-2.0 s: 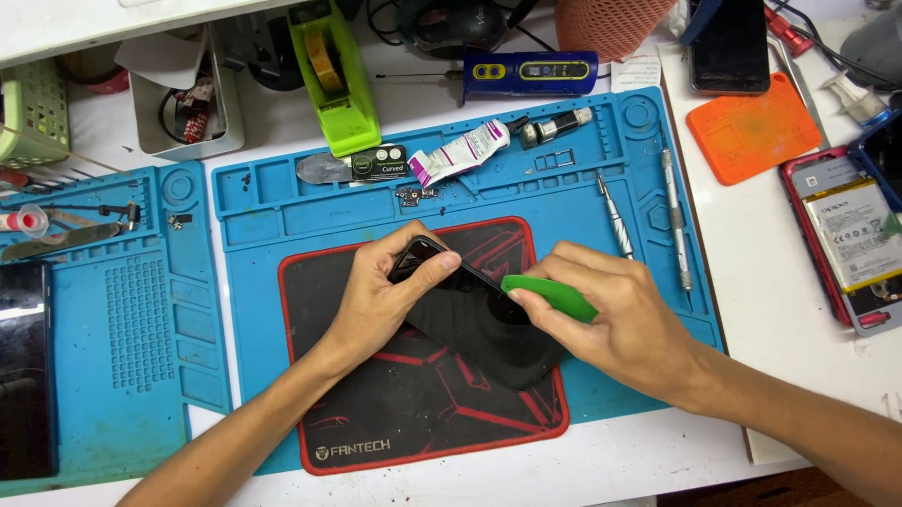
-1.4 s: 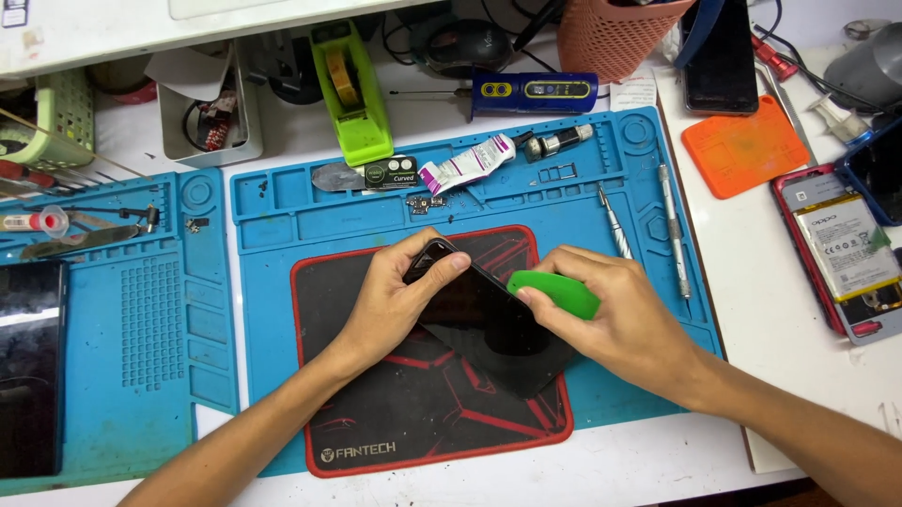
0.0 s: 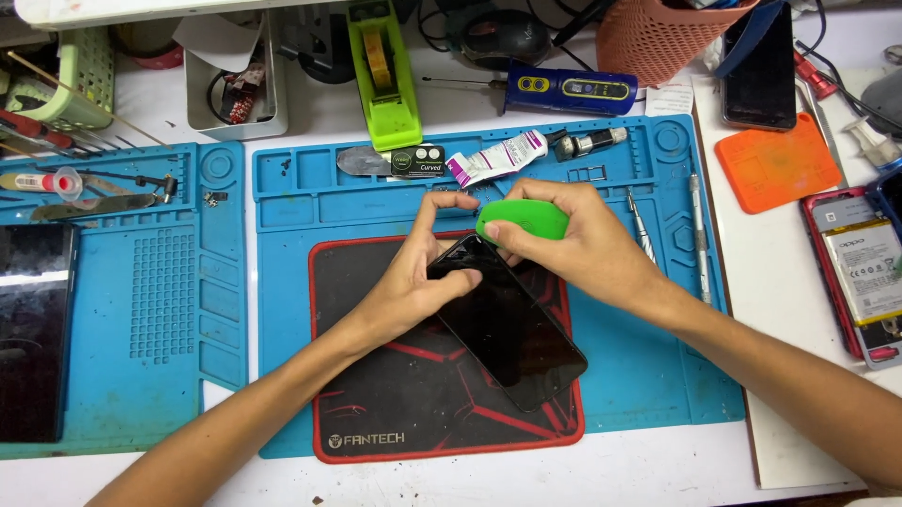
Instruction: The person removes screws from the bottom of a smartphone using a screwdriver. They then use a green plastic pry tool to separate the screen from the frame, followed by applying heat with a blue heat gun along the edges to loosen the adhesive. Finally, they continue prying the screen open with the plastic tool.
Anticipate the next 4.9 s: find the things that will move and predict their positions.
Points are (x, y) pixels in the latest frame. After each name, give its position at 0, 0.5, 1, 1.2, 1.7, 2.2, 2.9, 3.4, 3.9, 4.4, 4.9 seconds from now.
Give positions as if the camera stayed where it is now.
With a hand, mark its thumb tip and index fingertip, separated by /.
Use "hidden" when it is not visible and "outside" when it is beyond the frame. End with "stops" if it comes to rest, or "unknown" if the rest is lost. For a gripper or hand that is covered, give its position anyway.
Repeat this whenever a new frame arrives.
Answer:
black smartphone: (505, 321) (478, 296) (467, 311) (467, 322) (442, 309) (426, 261) (422, 259) (425, 275) (458, 293) (464, 291) (430, 258)
green plastic pry tool: (524, 221) (544, 204) (540, 221) (535, 221) (535, 229) (542, 226) (548, 231) (542, 227) (582, 287) stops
blue electric tool with metal rod: (568, 90) (568, 90) (568, 90) (568, 90) (568, 90) (568, 90) (568, 90) (568, 90) (568, 90) (572, 93) (622, 229)
left hand: (477, 275)/(475, 208) (465, 212)/(468, 228) (484, 244)/(454, 249) (492, 256)/(467, 255) (489, 276)/(451, 242) (505, 271)/(454, 199) (499, 267)/(448, 197) (505, 288)/(461, 216) (536, 332)/(513, 246) (526, 344)/(490, 258) (512, 288)/(441, 221)
right hand: (487, 232)/(498, 239) (501, 206)/(509, 211) (502, 213)/(504, 228) (499, 222)/(498, 231) (500, 228)/(502, 238) (513, 215)/(511, 226) (515, 223)/(518, 236) (511, 222)/(511, 232) (573, 155)/(584, 120) (548, 119)/(548, 54) (597, 245)/(605, 232)

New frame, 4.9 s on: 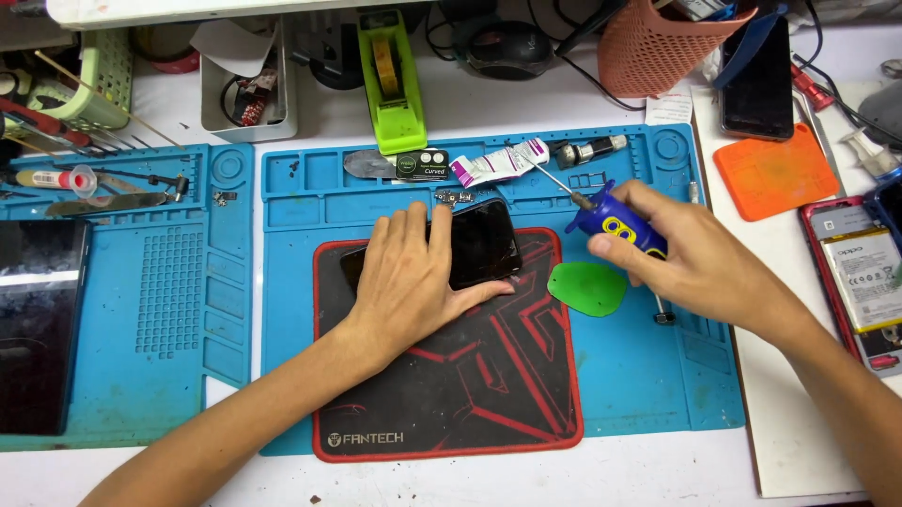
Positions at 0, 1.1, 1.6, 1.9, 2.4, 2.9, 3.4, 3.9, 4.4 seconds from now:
black smartphone: (431, 256) (479, 279) stops
blue electric tool with metal rod: (620, 230) (599, 266) stops
left hand: (511, 287)/(443, 220) (489, 255)/(493, 224) (491, 257)/(495, 233) (490, 257)/(495, 235) (490, 258)/(496, 234) (491, 258)/(497, 233) (492, 260)/(496, 234) stops
right hand: (595, 244)/(603, 232) (574, 286)/(584, 260) (572, 291)/(579, 263) stops

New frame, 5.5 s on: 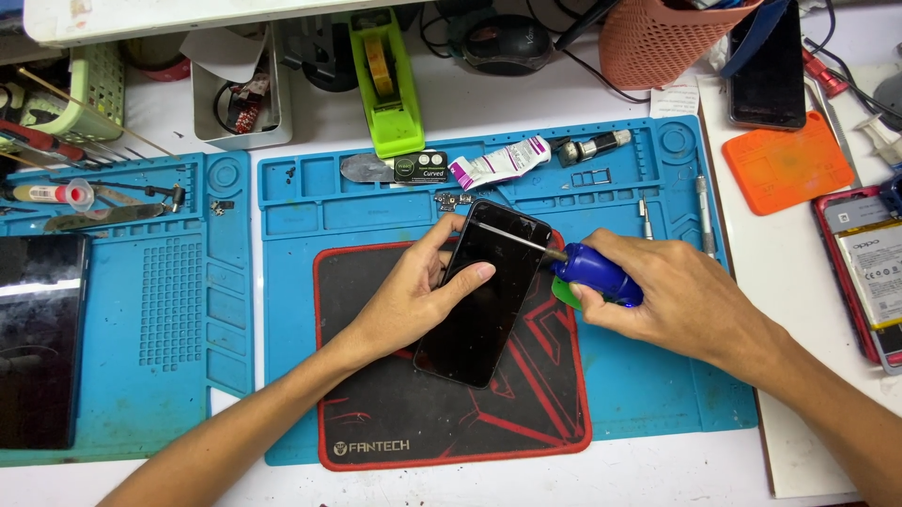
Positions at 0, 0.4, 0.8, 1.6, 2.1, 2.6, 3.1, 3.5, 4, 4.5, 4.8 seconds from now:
black smartphone: (482, 293) (452, 252) (452, 255) (451, 256) (445, 250) (446, 251) (445, 252) (444, 252) (437, 248) stops
blue electric tool with metal rod: (605, 275) (613, 273) (619, 269) (628, 258) (616, 291) (613, 298) (611, 294) (612, 300) stops
left hand: (491, 267)/(496, 241) (442, 217)/(447, 192) (444, 220)/(450, 198) (442, 220)/(450, 196) (431, 216)/(436, 184) (432, 217)/(438, 188) (432, 218)/(437, 187) (429, 218)/(435, 185) (421, 213)/(422, 179) (416, 213)/(417, 178) (413, 209)/(420, 178)
right hand: (574, 297)/(584, 268) (583, 293)/(586, 259) (596, 295)/(602, 264) (599, 282)/(610, 254) (602, 318)/(596, 292) (598, 323)/(587, 292) (596, 321)/(587, 288) (598, 323)/(593, 297) (602, 334)/(591, 301) (605, 335)/(590, 299) (601, 329)/(588, 291)

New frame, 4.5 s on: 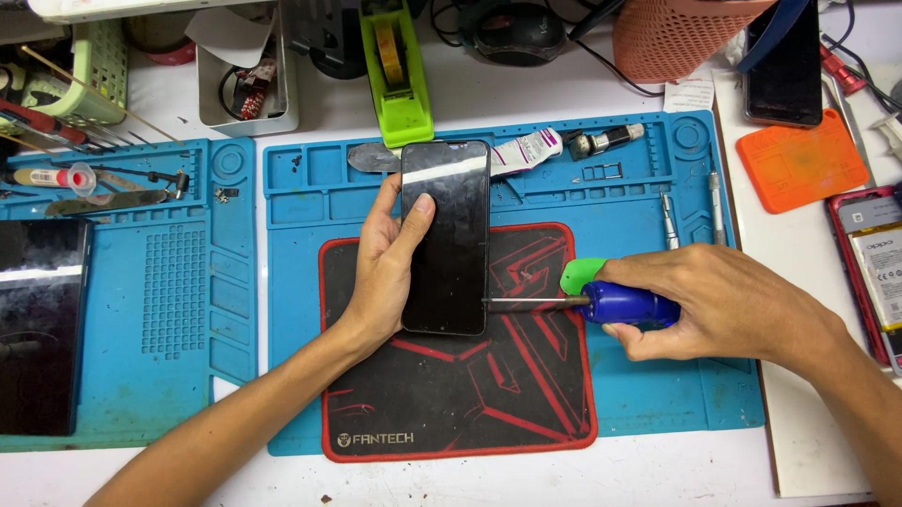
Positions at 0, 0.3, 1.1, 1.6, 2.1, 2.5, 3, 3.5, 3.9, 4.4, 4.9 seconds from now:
blue electric tool with metal rod: (630, 306) (628, 299) (624, 284) (619, 296) (627, 268) (621, 289) (618, 304) (619, 318) (617, 317) (615, 324) (606, 336)
left hand: (429, 203)/(428, 167) (425, 199)/(432, 167) (426, 200)/(436, 174) (429, 198)/(443, 168) (436, 200)/(447, 163) (438, 201)/(457, 171) (439, 200)/(452, 172) (435, 198)/(449, 173) (435, 198)/(449, 174) (433, 199)/(448, 177) (427, 194)/(441, 168)
right hand: (616, 331)/(600, 294) (612, 325)/(599, 286) (602, 311)/(599, 276) (599, 324)/(592, 276) (598, 294)/(600, 244) (598, 311)/(590, 271) (600, 333)/(590, 276) (603, 344)/(588, 292) (601, 342)/(591, 293) (603, 351)/(587, 304) (591, 360)/(580, 321)

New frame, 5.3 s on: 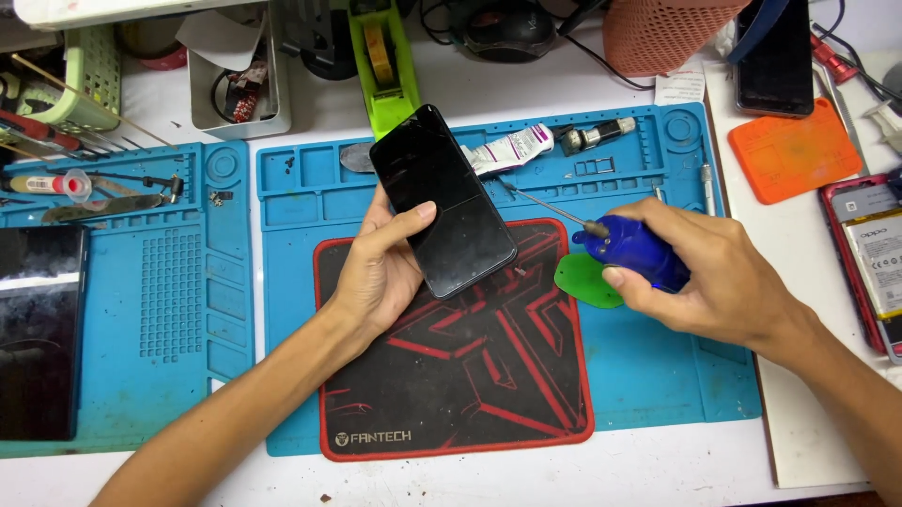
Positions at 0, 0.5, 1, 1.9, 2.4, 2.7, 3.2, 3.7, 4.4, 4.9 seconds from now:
black smartphone: (443, 201) (421, 200) (423, 203) (417, 199) (417, 198) (416, 198) (421, 201) (470, 210) (467, 285) (443, 263)
blue electric tool with metal rod: (641, 253) (660, 236) (659, 238) (631, 267) (621, 283) (619, 284) (625, 288) (614, 299) (653, 271) (652, 239)
left hand: (431, 211)/(423, 162) (421, 212)/(431, 176) (420, 216)/(431, 171) (414, 210)/(422, 170) (413, 209)/(424, 171) (415, 209)/(421, 173) (419, 208)/(431, 154) (405, 248)/(492, 205) (477, 263)/(493, 197) (455, 234)/(465, 171)
right hand: (613, 277)/(613, 224) (624, 260)/(639, 208) (623, 269)/(637, 211) (610, 289)/(615, 245) (601, 305)/(602, 260) (600, 307)/(598, 262) (602, 312)/(591, 271) (610, 284)/(547, 258) (637, 272)/(595, 222) (614, 260)/(622, 205)

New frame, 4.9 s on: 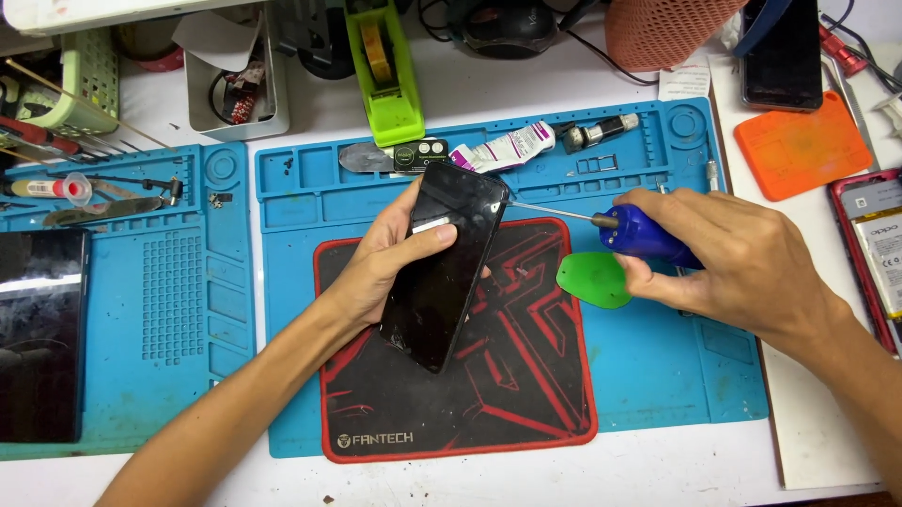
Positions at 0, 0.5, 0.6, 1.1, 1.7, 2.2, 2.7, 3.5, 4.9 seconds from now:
left hand: (455, 235)/(465, 170) (457, 229)/(455, 163) (456, 230)/(445, 159) (458, 230)/(437, 156) (452, 232)/(410, 167) (455, 228)/(443, 157) (452, 230)/(408, 167) stops
right hand: (618, 259)/(626, 204) (614, 270)/(624, 213) (614, 275)/(622, 213) (620, 280)/(629, 205) (614, 282)/(622, 222) (611, 282)/(621, 220) (615, 273)/(622, 209) (623, 267)/(634, 204) (624, 269)/(634, 204)

